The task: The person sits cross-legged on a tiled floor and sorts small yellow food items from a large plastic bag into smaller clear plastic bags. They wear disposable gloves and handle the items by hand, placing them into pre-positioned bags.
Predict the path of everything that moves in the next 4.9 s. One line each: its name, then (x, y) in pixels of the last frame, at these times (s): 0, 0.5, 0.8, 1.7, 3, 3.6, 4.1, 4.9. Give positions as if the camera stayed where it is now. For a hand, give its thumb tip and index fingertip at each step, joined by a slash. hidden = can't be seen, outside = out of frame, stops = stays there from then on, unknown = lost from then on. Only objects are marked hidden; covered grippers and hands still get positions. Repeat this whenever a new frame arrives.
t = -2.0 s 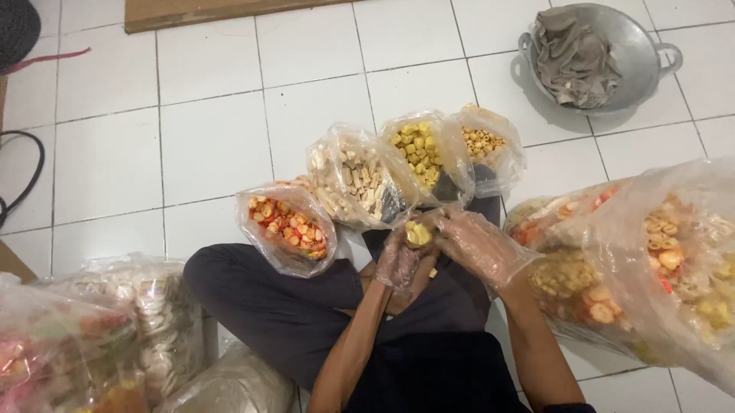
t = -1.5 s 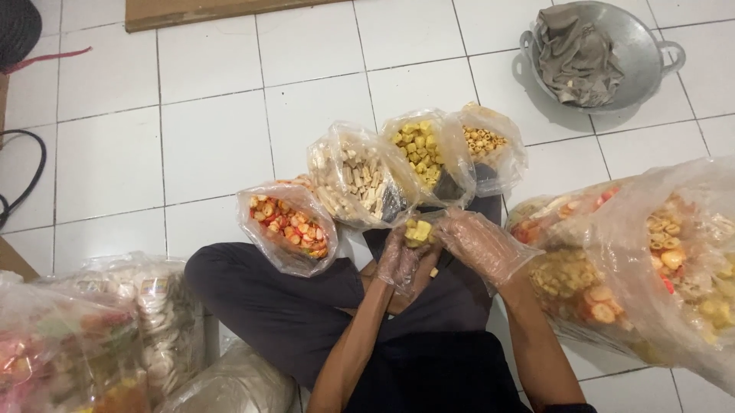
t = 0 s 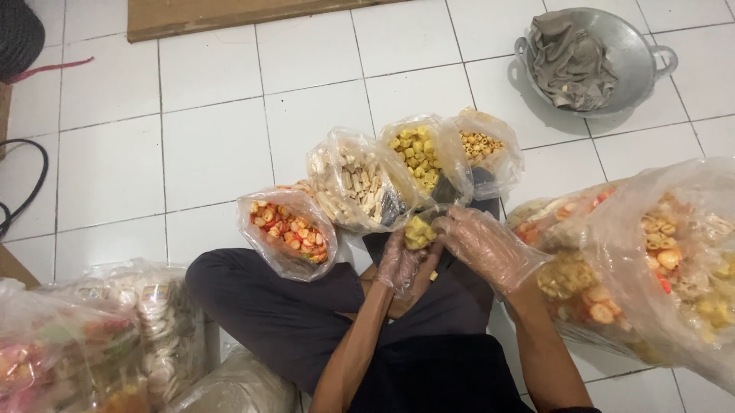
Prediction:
left hand: (408, 224)/(417, 224) (398, 221)/(417, 220) (395, 226)/(411, 227) (390, 228)/(406, 226) (392, 226)/(406, 222) stops
right hand: (441, 237)/(447, 232) (434, 188)/(438, 185) (422, 179)/(413, 170) (422, 200)/(424, 201) (442, 225)/(435, 212) (436, 241)/(430, 231) (427, 243)/(429, 240) (432, 234)/(428, 235)

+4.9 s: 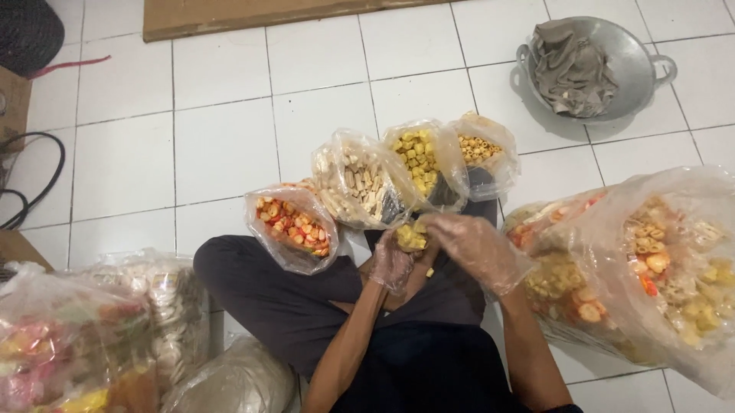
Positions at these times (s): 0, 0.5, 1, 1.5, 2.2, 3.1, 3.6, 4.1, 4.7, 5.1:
handful of yellow snack pieces: hidden hidden hidden (436, 185) (440, 228) hidden hidden hidden hidden hidden
right hand: (427, 230)/(423, 232) (419, 198)/(418, 199) (416, 189)/(415, 188) (430, 197)/(425, 183) (432, 238)/(431, 218) (403, 243)/(408, 236) (424, 245)/(430, 233) (424, 243)/(427, 227) (427, 242)/(428, 230) (427, 239)/(432, 238)

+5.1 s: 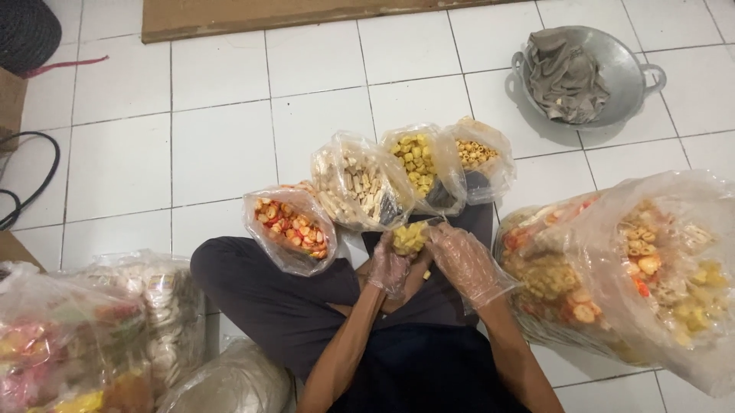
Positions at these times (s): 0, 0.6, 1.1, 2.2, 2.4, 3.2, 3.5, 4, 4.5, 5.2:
handful of yellow snack pieces: hidden hidden hidden hidden hidden (434, 187) (433, 222) (432, 225) hidden hidden
right hand: (426, 243)/(431, 242) (423, 233)/(430, 232) (422, 190)/(425, 193) (414, 213)/(422, 204) (419, 204)/(426, 204) (437, 194)/(437, 193) (425, 231)/(418, 221) (421, 235)/(423, 217) (414, 259)/(415, 248) (430, 242)/(439, 231)

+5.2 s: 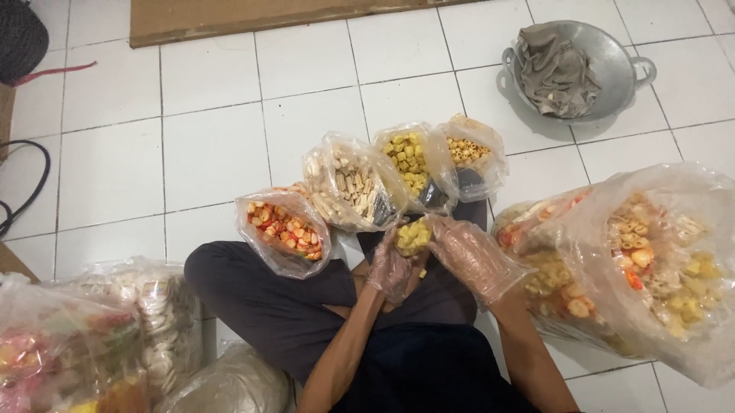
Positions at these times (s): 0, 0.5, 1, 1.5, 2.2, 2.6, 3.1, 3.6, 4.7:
small clear bag of yellow snacks: (413, 236) (412, 235) (413, 238) (413, 238) (424, 230) (460, 224) (697, 247) (637, 243) hidden
left hand: (396, 228)/(407, 223) (393, 229)/(402, 223) (392, 226)/(403, 221) (392, 223)/(407, 221) (403, 226)/(411, 217) (431, 220)/(434, 208) (570, 233)/(583, 234) (568, 243)/(599, 240) (514, 255)/(478, 275)
right hand: (425, 243)/(434, 231) (425, 248)/(425, 230) (429, 249)/(435, 233) (434, 243)/(432, 234) (438, 247)/(449, 226) (472, 237)/(484, 228) outside (660, 250)/(660, 245) (558, 248)/(567, 235)

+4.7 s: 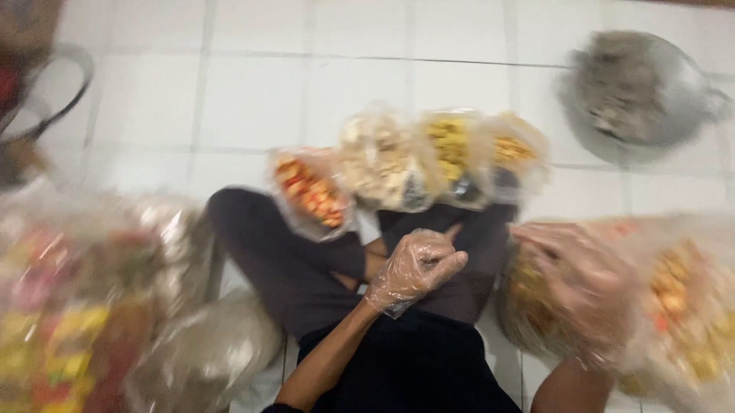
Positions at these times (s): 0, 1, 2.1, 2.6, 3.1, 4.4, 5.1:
small empty clear plastic bag: hidden hidden (442, 223) (416, 228) (407, 240) (418, 244) (407, 259)
left hand: (471, 257)/(443, 280) (432, 245)/(417, 231) (416, 252)/(404, 233) (397, 241)/(388, 238) (374, 249)/(374, 260) (393, 258)/(398, 262) (367, 257)/(382, 288)
right hand: (508, 246)/(513, 233) (334, 238)/(338, 244) (440, 246)/(453, 237) (435, 239)/(467, 196) (441, 229)/(439, 225) (457, 228)/(453, 221) (429, 300)/(417, 270)

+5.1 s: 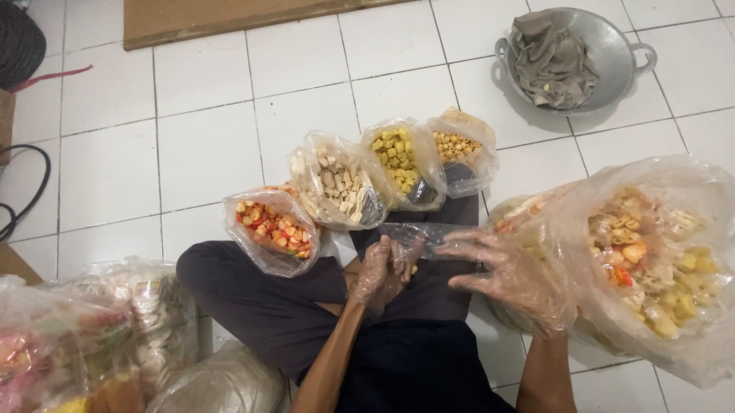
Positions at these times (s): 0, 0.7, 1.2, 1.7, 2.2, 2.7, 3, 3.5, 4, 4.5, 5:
small empty clear plastic bag: (427, 240) (430, 235) (438, 222) (435, 225) (441, 228) (437, 226) (434, 221) stops
left hand: (385, 234)/(397, 267) (399, 228)/(408, 225) (401, 207)/(414, 207) (413, 212)/(431, 218) (417, 217)/(427, 223) (414, 221)/(421, 224) (411, 218)/(418, 224) (407, 216)/(415, 221) (404, 214)/(412, 218) stops
right hand: (448, 283)/(439, 252) (454, 255)/(454, 240) (479, 242)/(475, 233) (446, 233)/(444, 231) (446, 243)/(445, 237) (457, 214)/(460, 210) (460, 153)/(461, 145) (433, 154)/(433, 141) (437, 156)/(438, 160) (428, 165)/(439, 169) (437, 169)/(439, 172)

